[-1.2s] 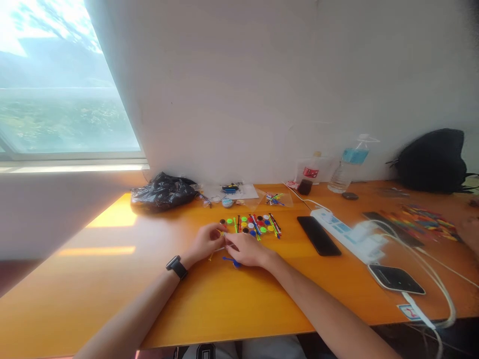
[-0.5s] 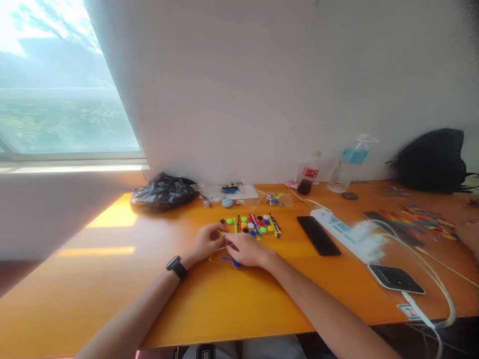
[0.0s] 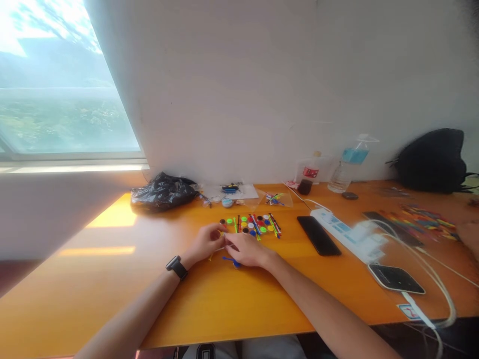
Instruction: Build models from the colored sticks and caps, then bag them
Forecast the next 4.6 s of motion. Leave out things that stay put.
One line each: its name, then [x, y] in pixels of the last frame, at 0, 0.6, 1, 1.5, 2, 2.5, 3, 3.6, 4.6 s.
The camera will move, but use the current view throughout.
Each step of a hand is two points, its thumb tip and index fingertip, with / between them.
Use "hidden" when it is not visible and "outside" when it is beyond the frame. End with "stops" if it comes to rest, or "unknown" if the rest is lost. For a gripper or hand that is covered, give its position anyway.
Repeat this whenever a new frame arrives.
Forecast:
right hand: [229, 247]/[230, 249] [229, 247]/[229, 249] [228, 245]/[229, 246] [233, 245]/[230, 245] [234, 242]/[231, 245] [231, 234]/[229, 238] [231, 232]/[231, 238] [233, 230]/[233, 237] [230, 230]/[229, 236]

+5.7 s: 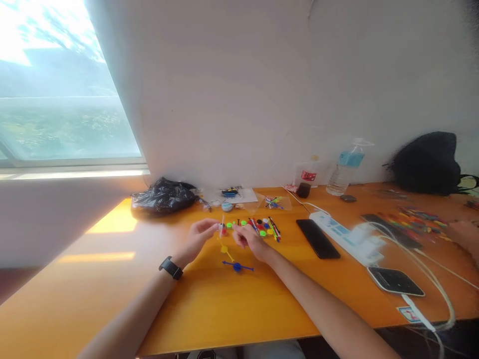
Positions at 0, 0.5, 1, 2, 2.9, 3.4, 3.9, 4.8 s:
white stick with white cap: [222, 227] [220, 230] [220, 229] hidden [214, 256] stops
blue stick with blue cap: [237, 267] [239, 271] [245, 272] [231, 246] [222, 255] [219, 262] stops
yellow stick with yellow cap: [225, 249] [225, 249] [225, 249] [225, 249] [219, 263] [214, 270] stops
red stick: hidden hidden hidden hidden [236, 228] [237, 234] [239, 239] [239, 239]
left hand: [219, 226]/[220, 226] [220, 227]/[221, 227] [219, 227]/[220, 228] [218, 227]/[213, 242] [219, 231]/[220, 242] [218, 236]/[225, 231] [221, 237]/[223, 234] [221, 231]/[222, 231]
right hand: [231, 226]/[243, 247] [241, 280]/[244, 271] [253, 281]/[247, 270] [227, 251]/[235, 253] [223, 263]/[224, 258] [241, 229]/[237, 230] [237, 234]/[237, 237] [240, 233]/[240, 238]

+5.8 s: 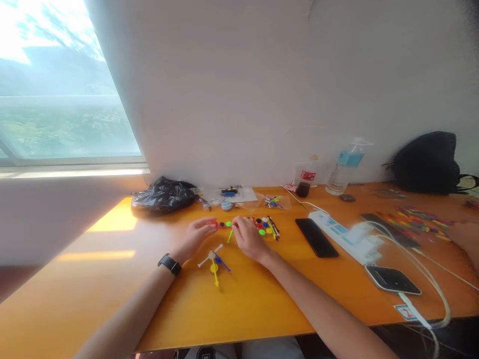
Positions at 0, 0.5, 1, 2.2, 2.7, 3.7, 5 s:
red cap: [215, 222] [220, 226] [222, 230] [222, 233] [221, 232] [216, 222] hidden
red stick: [234, 228] [228, 228] [225, 231] [224, 233] [221, 233] [215, 223] hidden
lime green stick: [231, 234] [231, 234] [231, 234] [231, 234] [231, 234] [231, 234] [232, 225]
left hand: [216, 225]/[216, 220] [223, 232]/[223, 225] [225, 235]/[224, 231] [223, 234]/[221, 233] [221, 233]/[223, 229] [215, 221]/[217, 224] [220, 236]/[218, 241]
right hand: [235, 225]/[233, 229] [231, 227]/[226, 230] [228, 231]/[225, 232] [226, 233]/[226, 236] [227, 229]/[226, 230] [234, 235]/[230, 236] [240, 225]/[235, 226]

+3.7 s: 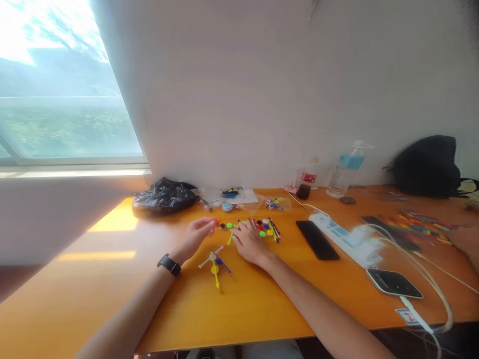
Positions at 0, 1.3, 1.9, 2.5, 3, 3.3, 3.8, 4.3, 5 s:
lime green stick: [231, 237] [234, 226] [234, 222] [234, 226] [234, 226] [234, 225] [233, 231] [228, 236] [227, 220]
lime green cap: [230, 225] [230, 225] [230, 225] [230, 225] [230, 225] [230, 225] [228, 233] [222, 239] [218, 227]
left hand: [216, 223]/[218, 225] [221, 237]/[219, 243] [208, 237]/[216, 243] [213, 235]/[219, 236] [216, 234]/[221, 234] [217, 233]/[221, 234] [217, 234]/[221, 234] [224, 242]/[223, 242] [222, 229]/[219, 226]
right hand: [235, 236]/[231, 238] [241, 227]/[236, 227] [246, 229]/[237, 233] [245, 230]/[238, 234] [247, 230]/[240, 235] [246, 230]/[239, 235] [243, 230]/[241, 238] [238, 236]/[235, 242] [236, 224]/[235, 224]

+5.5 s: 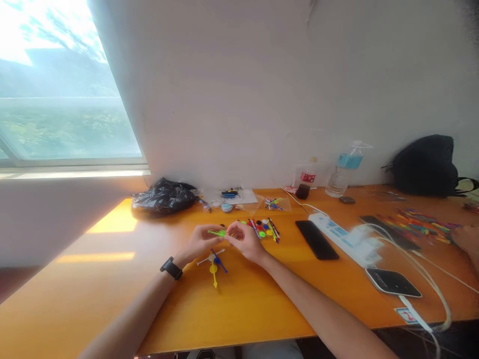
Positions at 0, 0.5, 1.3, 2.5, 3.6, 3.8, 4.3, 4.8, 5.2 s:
lime green stick: [219, 233] [223, 234] [222, 236] [225, 230] [228, 232] [227, 238] [223, 243] hidden hidden
lime green cap: [222, 233] [221, 234] [224, 235] [225, 230] [229, 233] [227, 238] [223, 243] hidden hidden
left hand: [226, 239]/[226, 232] [226, 236]/[225, 235] [221, 235]/[224, 233] [222, 232]/[222, 230] [217, 224]/[217, 227] [217, 228]/[219, 226] [219, 228]/[222, 229] [223, 236]/[227, 229] [223, 236]/[230, 231]
right hand: [224, 237]/[228, 235] [227, 235]/[227, 237] [229, 229]/[229, 231] [229, 230]/[230, 231] [231, 234]/[232, 236] [232, 238]/[231, 240] [232, 242]/[224, 245] [231, 250]/[215, 252] [237, 235]/[230, 234]

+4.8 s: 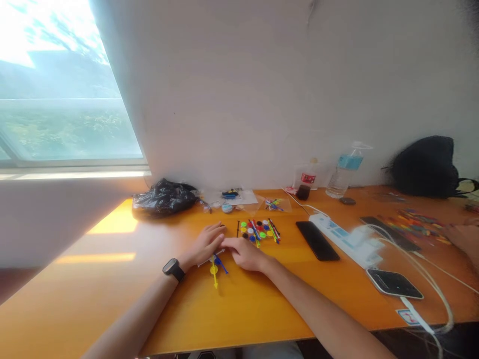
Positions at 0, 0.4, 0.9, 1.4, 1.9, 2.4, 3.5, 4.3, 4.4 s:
black stick: [238, 228] [238, 227] [238, 225] [233, 229] [230, 239] [227, 250] [222, 250] stops
left hand: [224, 236]/[228, 230] [224, 236]/[230, 232] [224, 238]/[231, 233] [225, 237]/[231, 234] [218, 229]/[218, 227] [214, 224]/[214, 223] [218, 228]/[218, 226] stops
right hand: [231, 251]/[215, 253] [237, 235]/[230, 235] [236, 236]/[236, 239] [233, 241]/[232, 241] [235, 244]/[229, 247] [231, 244]/[230, 250] [229, 245]/[227, 250] [232, 250]/[225, 253] [232, 250]/[224, 252]

